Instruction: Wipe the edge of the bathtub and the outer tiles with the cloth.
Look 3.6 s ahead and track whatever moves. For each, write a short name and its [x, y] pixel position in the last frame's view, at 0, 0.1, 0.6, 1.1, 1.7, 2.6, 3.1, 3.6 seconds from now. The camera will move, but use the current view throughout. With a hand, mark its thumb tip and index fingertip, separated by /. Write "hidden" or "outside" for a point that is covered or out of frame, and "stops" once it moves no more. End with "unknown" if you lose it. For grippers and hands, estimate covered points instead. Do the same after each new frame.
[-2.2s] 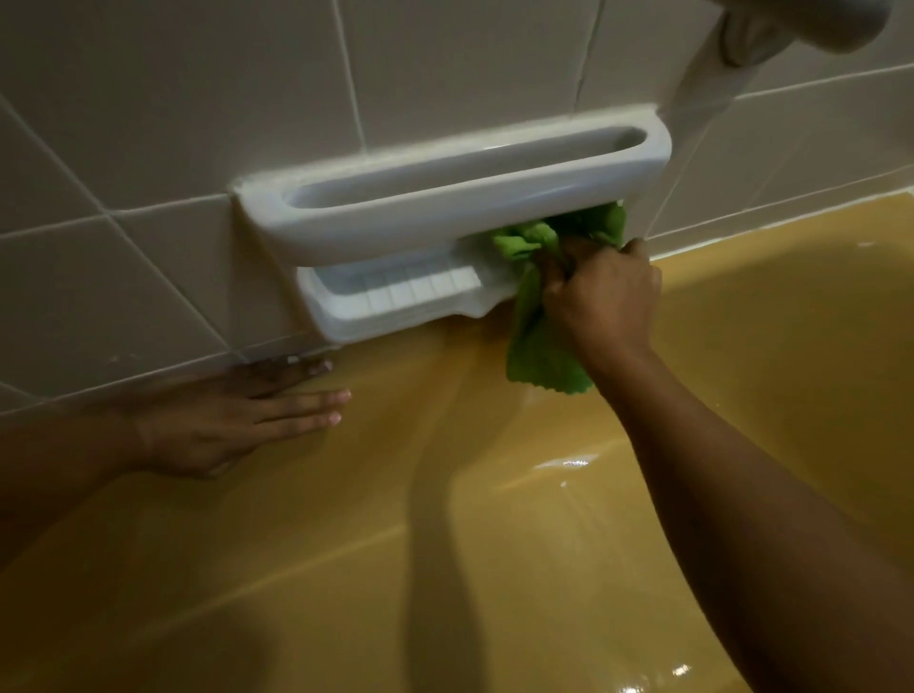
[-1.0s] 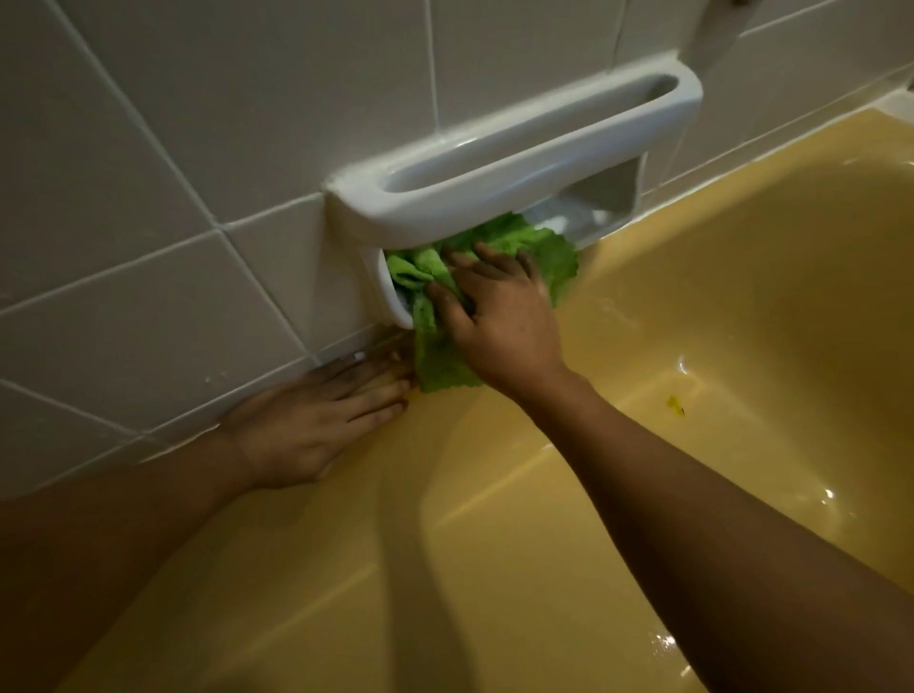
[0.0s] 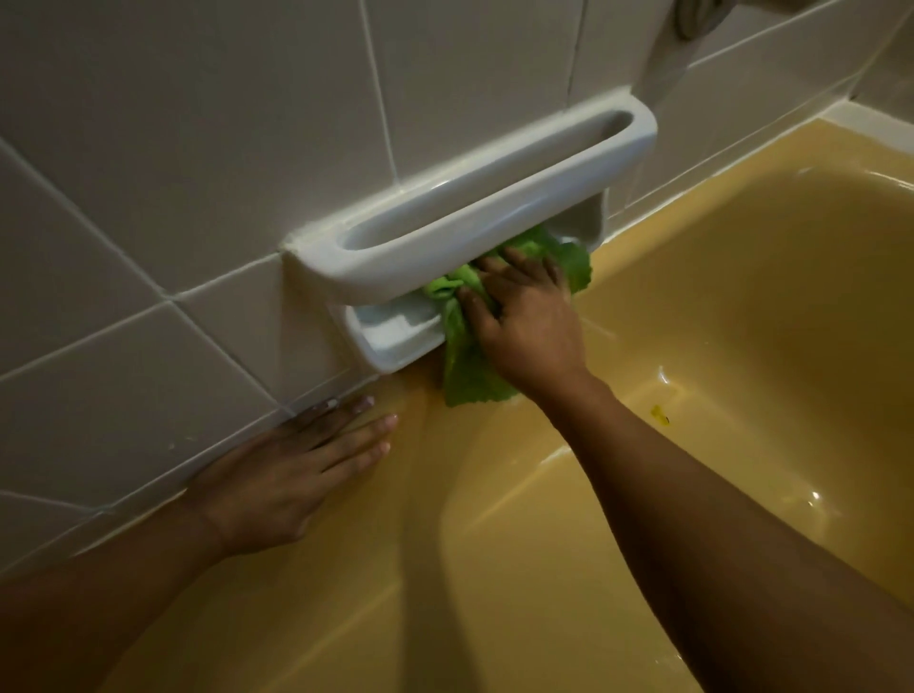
green cleaning cloth: [483, 297] [516, 279] [599, 286] [544, 160] [420, 222] [436, 234] [588, 224] [715, 215]
left hand: [316, 479]/[385, 437] [314, 479]/[383, 438] [306, 484]/[381, 444] [307, 490]/[384, 449] [285, 511]/[381, 447] [309, 492]/[380, 438] unknown
right hand: [466, 285]/[465, 272] [494, 269]/[496, 261] [665, 243]/[612, 243] [522, 169]/[507, 160] [390, 246]/[406, 215] [402, 235]/[411, 217] unknown

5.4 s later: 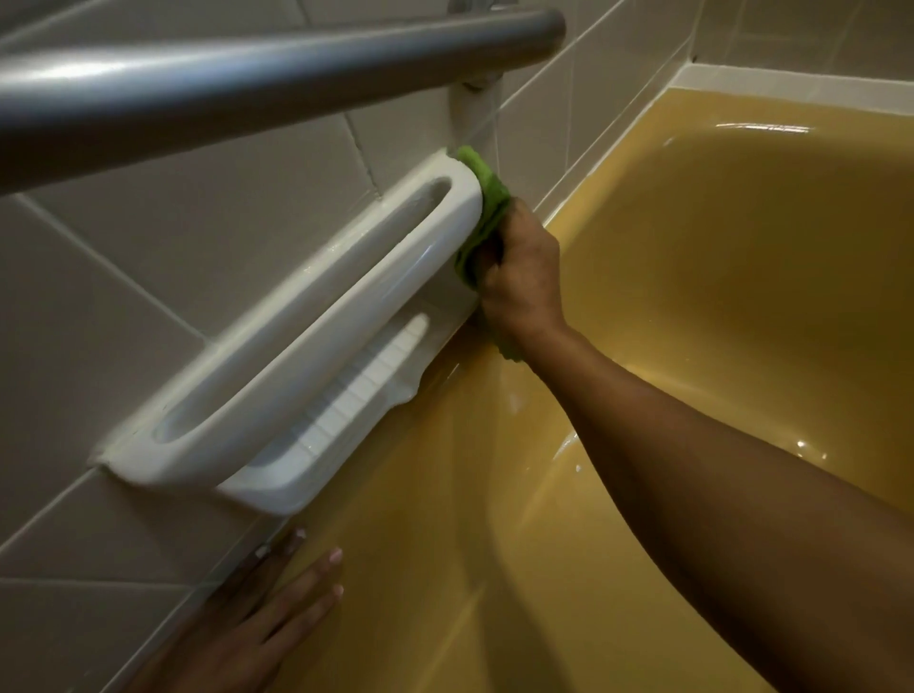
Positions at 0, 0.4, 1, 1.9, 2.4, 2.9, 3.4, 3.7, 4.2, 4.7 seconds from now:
green cleaning cloth: [486, 229] [449, 295] [397, 389] [296, 494] [315, 474] [325, 428] [309, 468] [299, 485] [252, 526] [289, 525]

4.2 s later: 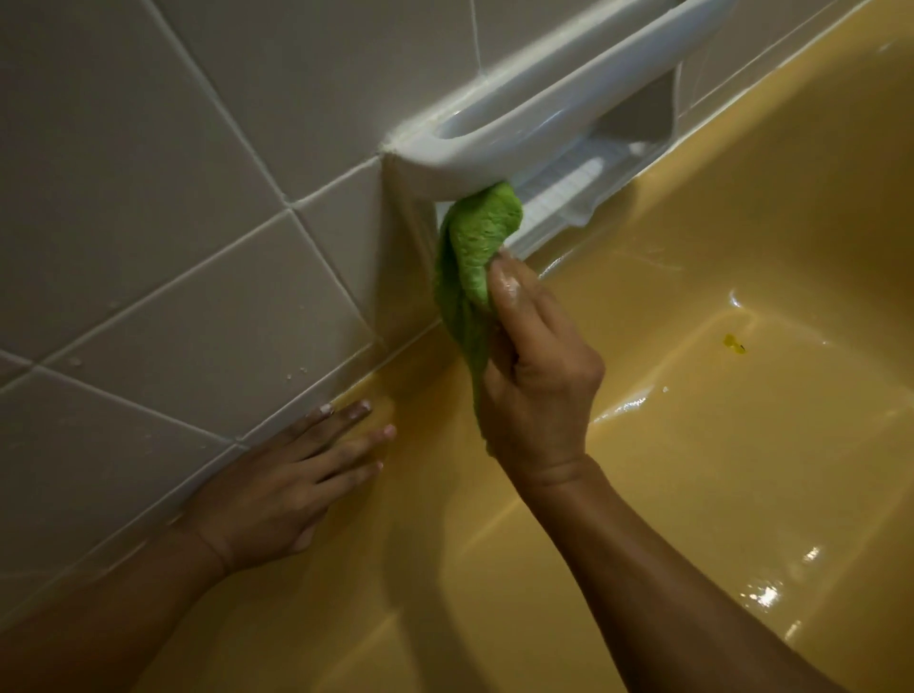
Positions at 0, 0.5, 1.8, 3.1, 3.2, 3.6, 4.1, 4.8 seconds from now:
green cleaning cloth: [471, 264] [454, 316] [545, 282] [322, 477] [336, 461] [197, 570] [374, 431] [134, 638]
left hand: [325, 489]/[378, 458] [327, 486]/[377, 459] [329, 456]/[374, 440] outside/[112, 629] outside/[82, 655] outside outside/[45, 684] outside
right hand: [502, 310]/[503, 260] [483, 324]/[472, 300] [537, 280]/[548, 242] [330, 472]/[301, 439] [343, 462]/[316, 425] [201, 592]/[156, 554] [383, 438]/[354, 395] [113, 682]/[98, 630]

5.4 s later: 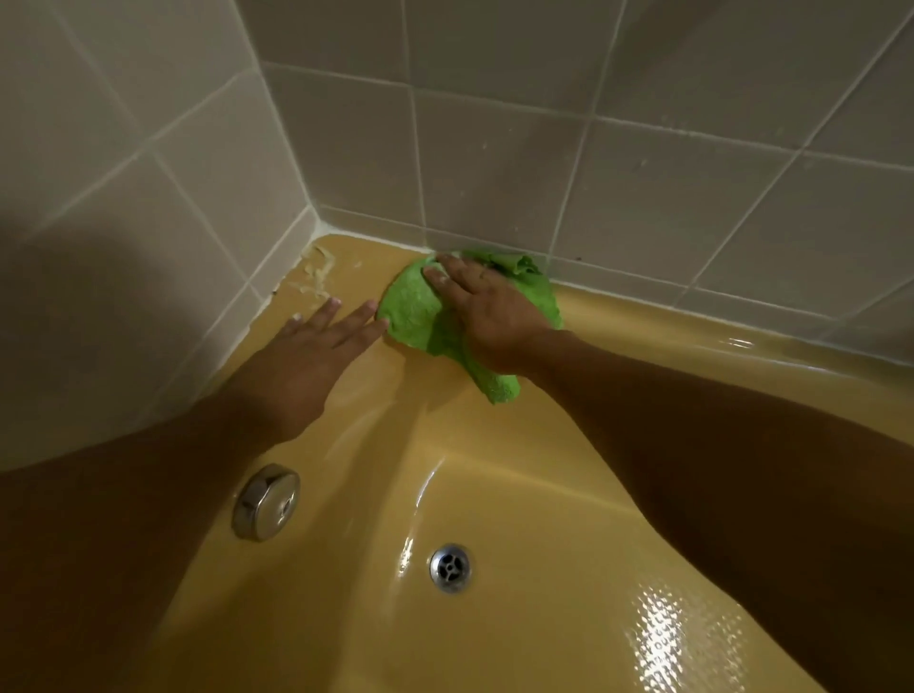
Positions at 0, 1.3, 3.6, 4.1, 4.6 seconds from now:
green cleaning cloth: [454, 312] [392, 305] [321, 275] [270, 353] [290, 326]
left hand: [313, 373]/[379, 308] [243, 478]/[266, 416] unknown
right hand: [454, 311]/[431, 257] [379, 290]/[399, 284] [288, 280]/[310, 231] [247, 378]/[257, 314] [250, 335]/[277, 285]

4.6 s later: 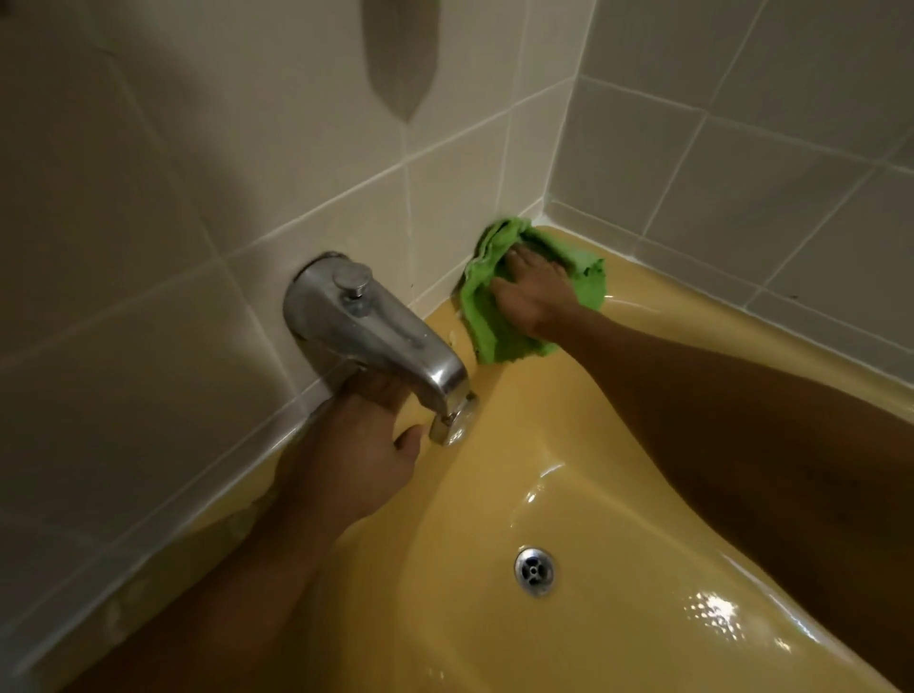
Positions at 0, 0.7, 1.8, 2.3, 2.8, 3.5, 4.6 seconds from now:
green cleaning cloth: [511, 283] [489, 306] [378, 409] [323, 469] [238, 572] [157, 687] outside
left hand: [420, 443]/[406, 409] [386, 463]/[360, 373] [304, 607]/[290, 522] [202, 685]/[183, 590] outside/[7, 655] outside outside
right hand: [489, 276]/[505, 250] [452, 321]/[462, 284] [374, 404]/[374, 365] [304, 478]/[293, 433] [214, 585]/[213, 503] outside/[106, 612] outside/[134, 612]

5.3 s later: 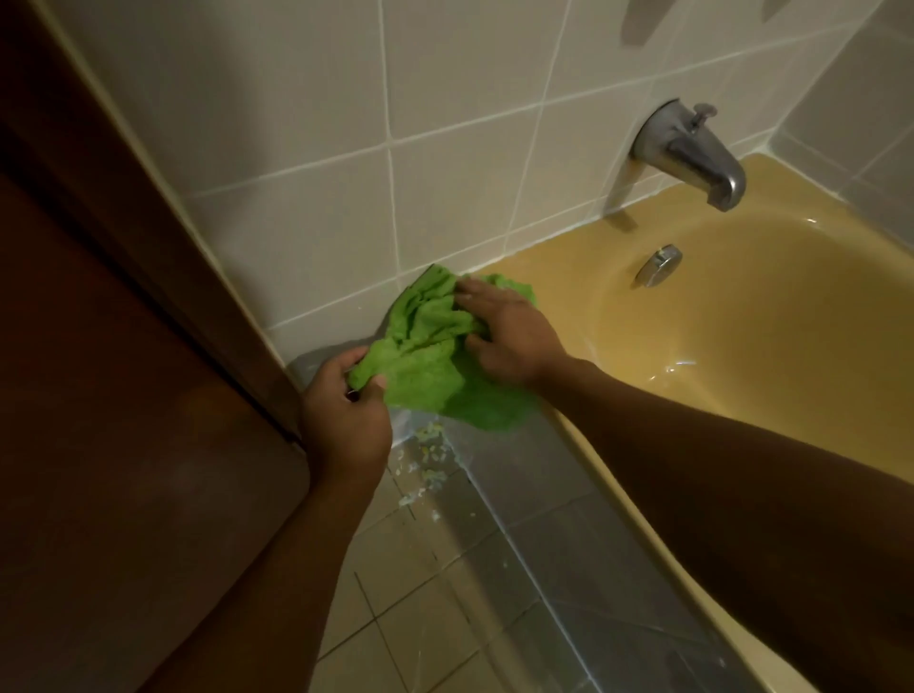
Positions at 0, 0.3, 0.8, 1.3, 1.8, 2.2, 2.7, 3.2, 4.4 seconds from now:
green cleaning cloth: [443, 350] [414, 405] [472, 446] [602, 508] hidden hidden hidden hidden hidden
left hand: [380, 379]/[369, 348] [359, 406]/[348, 387] [422, 413]/[453, 388] [556, 382]/[611, 365] unknown
right hand: [467, 343]/[450, 299] [450, 405]/[428, 365] [512, 440]/[499, 405] [598, 430]/[593, 416] unknown

